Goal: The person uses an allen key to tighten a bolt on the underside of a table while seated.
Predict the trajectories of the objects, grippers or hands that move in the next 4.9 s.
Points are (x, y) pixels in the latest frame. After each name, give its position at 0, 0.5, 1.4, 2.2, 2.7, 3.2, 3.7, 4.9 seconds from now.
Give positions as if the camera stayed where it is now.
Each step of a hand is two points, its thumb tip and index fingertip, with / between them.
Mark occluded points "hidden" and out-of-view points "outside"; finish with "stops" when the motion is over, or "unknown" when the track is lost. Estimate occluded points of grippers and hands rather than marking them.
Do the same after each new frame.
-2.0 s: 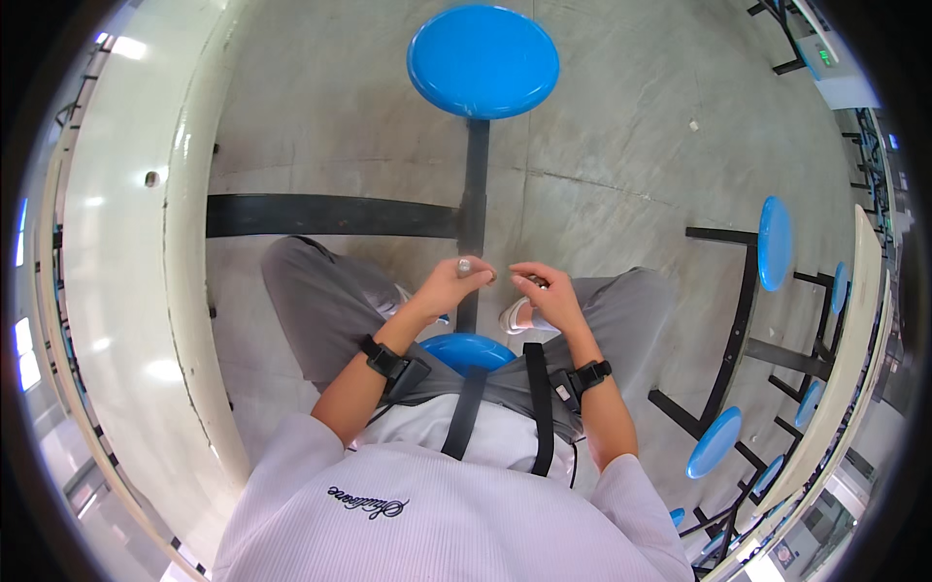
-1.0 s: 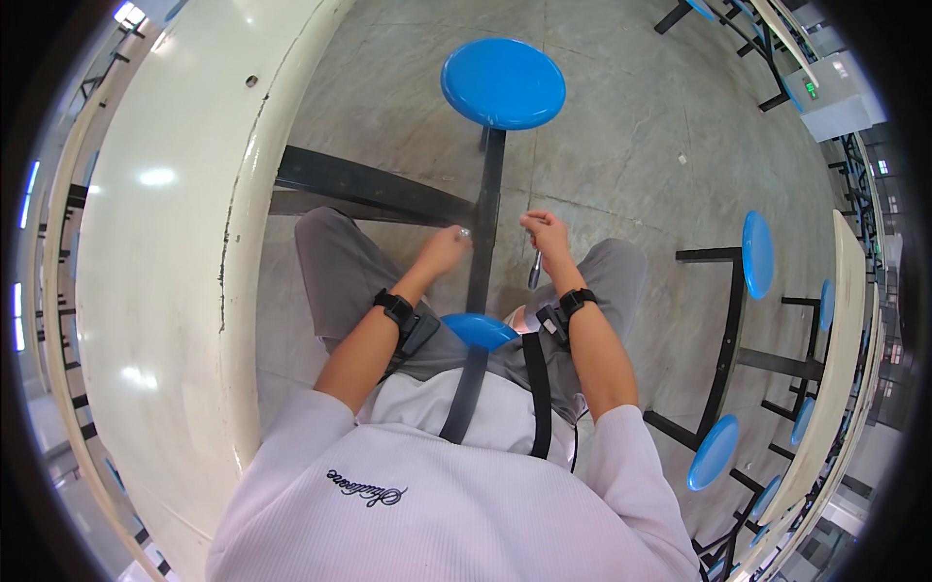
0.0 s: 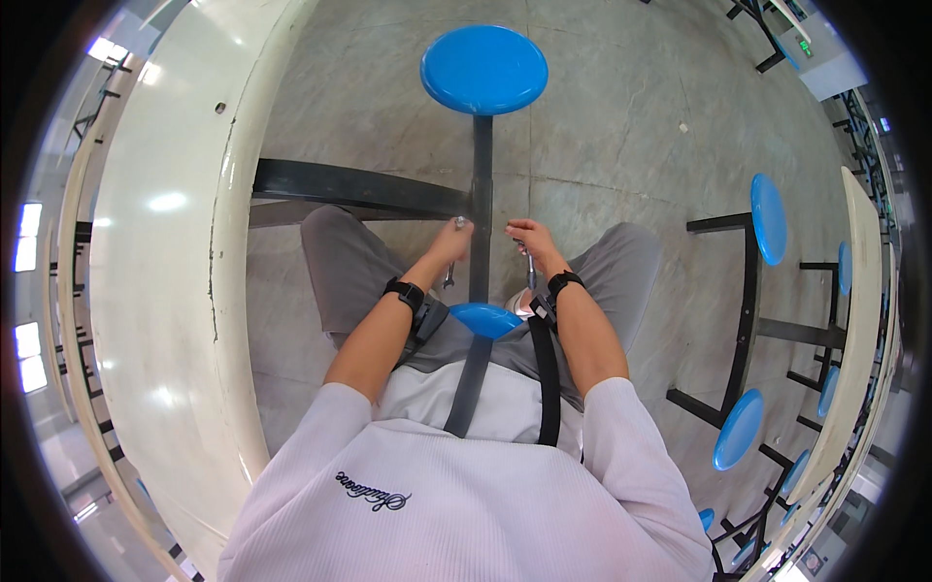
chrome socket ratchet: (530, 266) (526, 263) (519, 261) (516, 263) (516, 260) stops

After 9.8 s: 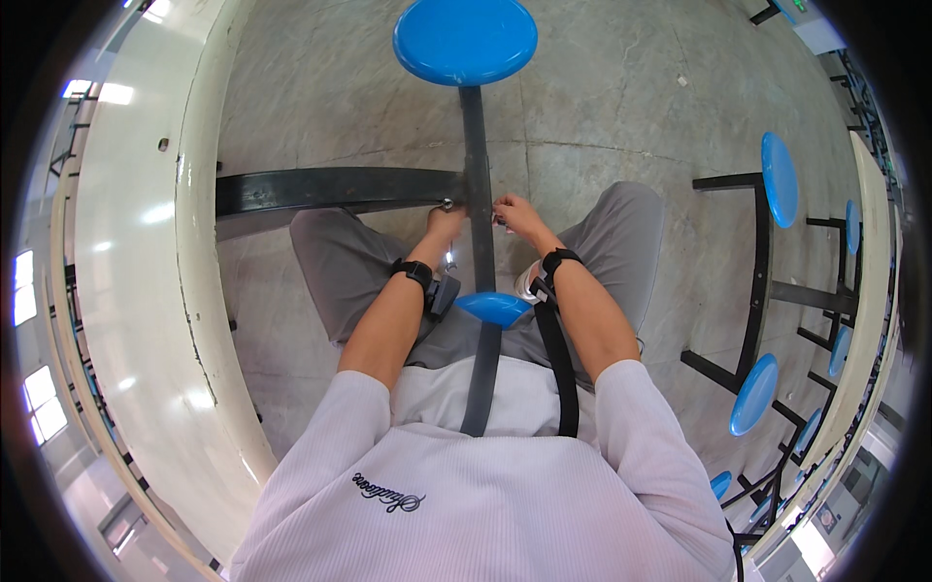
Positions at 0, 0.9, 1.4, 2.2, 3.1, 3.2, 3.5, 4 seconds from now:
silver combination wrench: (449, 236) (447, 234) (449, 232) (437, 214) (191, 76) (168, 90) (153, 139) (157, 204)
chrome socket ratchet: (499, 221) (499, 221) (500, 222) (490, 215) (502, 205) (495, 204) (492, 200) (490, 190)
left hand: (466, 207)/(468, 212) (465, 207)/(466, 213) (469, 209)/(464, 214) (466, 204)/(461, 212) (205, 83)/(205, 87) (190, 89)/(191, 94) (168, 127)/(164, 134) (172, 111)/(163, 118)
right hand: (496, 208)/(493, 211) (495, 207)/(492, 211) (495, 204)/(495, 209) (494, 198)/(490, 210) (492, 179)/(489, 196) (491, 178)/(488, 195) (486, 172)/(484, 191) (484, 161)/(485, 182)

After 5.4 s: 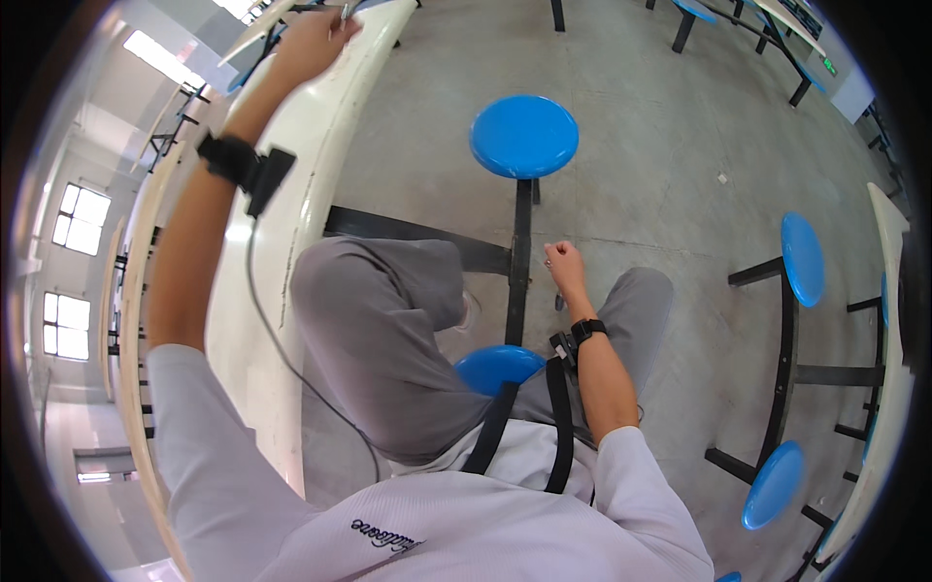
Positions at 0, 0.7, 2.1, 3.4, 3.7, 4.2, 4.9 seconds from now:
silver combination wrench: (336, 23) (542, 205) (478, 165) (516, 238) (524, 237) stops
chrome socket ratchet: (555, 284) (557, 256) (567, 261) (563, 282) (562, 282) (568, 291) (553, 282)
left hand: (356, 32)/(349, 27) (534, 225)/(535, 218) (528, 158)/(521, 176) (508, 250)/(512, 257) stops
right hand: (546, 247)/(549, 257) (566, 227)/(557, 225) (572, 226)/(576, 226) (549, 265)/(552, 265) (548, 268)/(551, 269) (556, 272)/(560, 272) (542, 268)/(545, 267)

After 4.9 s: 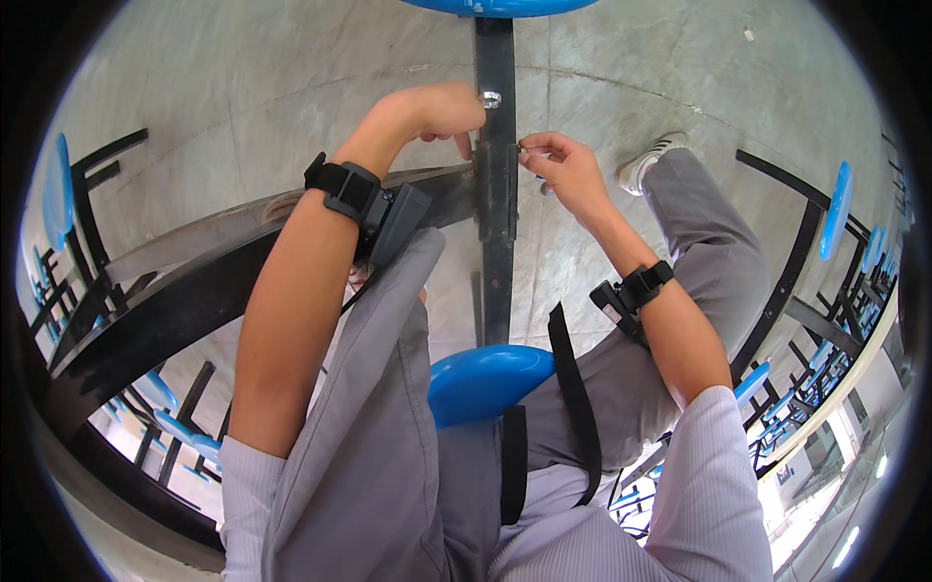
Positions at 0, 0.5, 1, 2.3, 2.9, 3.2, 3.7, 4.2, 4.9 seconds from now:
silver combination wrench: (488, 100) (489, 95) (500, 93) stops
left hand: (467, 124)/(467, 129) (465, 114)/(463, 130) (473, 110)/(467, 121) (487, 103)/(462, 130) stops
right hand: (526, 160)/(525, 150) (526, 160)/(524, 150) (532, 158)/(528, 146) (534, 154)/(528, 144) (537, 141)/(524, 156) stops

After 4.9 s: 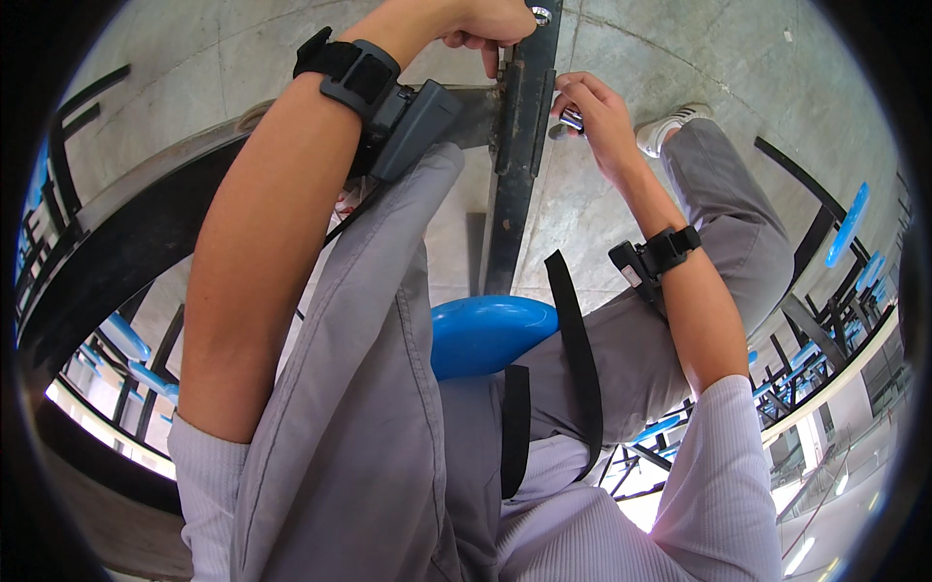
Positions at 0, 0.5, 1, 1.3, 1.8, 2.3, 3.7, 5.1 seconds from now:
silver combination wrench: (537, 16) (537, 15) (533, 23) (530, 29) stops
left hand: (523, 25)/(494, 55) (515, 29)/(490, 53) (507, 46)/(478, 53) (490, 66)/(470, 52) (492, 72)/(482, 51) (492, 73)/(493, 59) (491, 75)/(489, 53) (487, 71)/(472, 56)

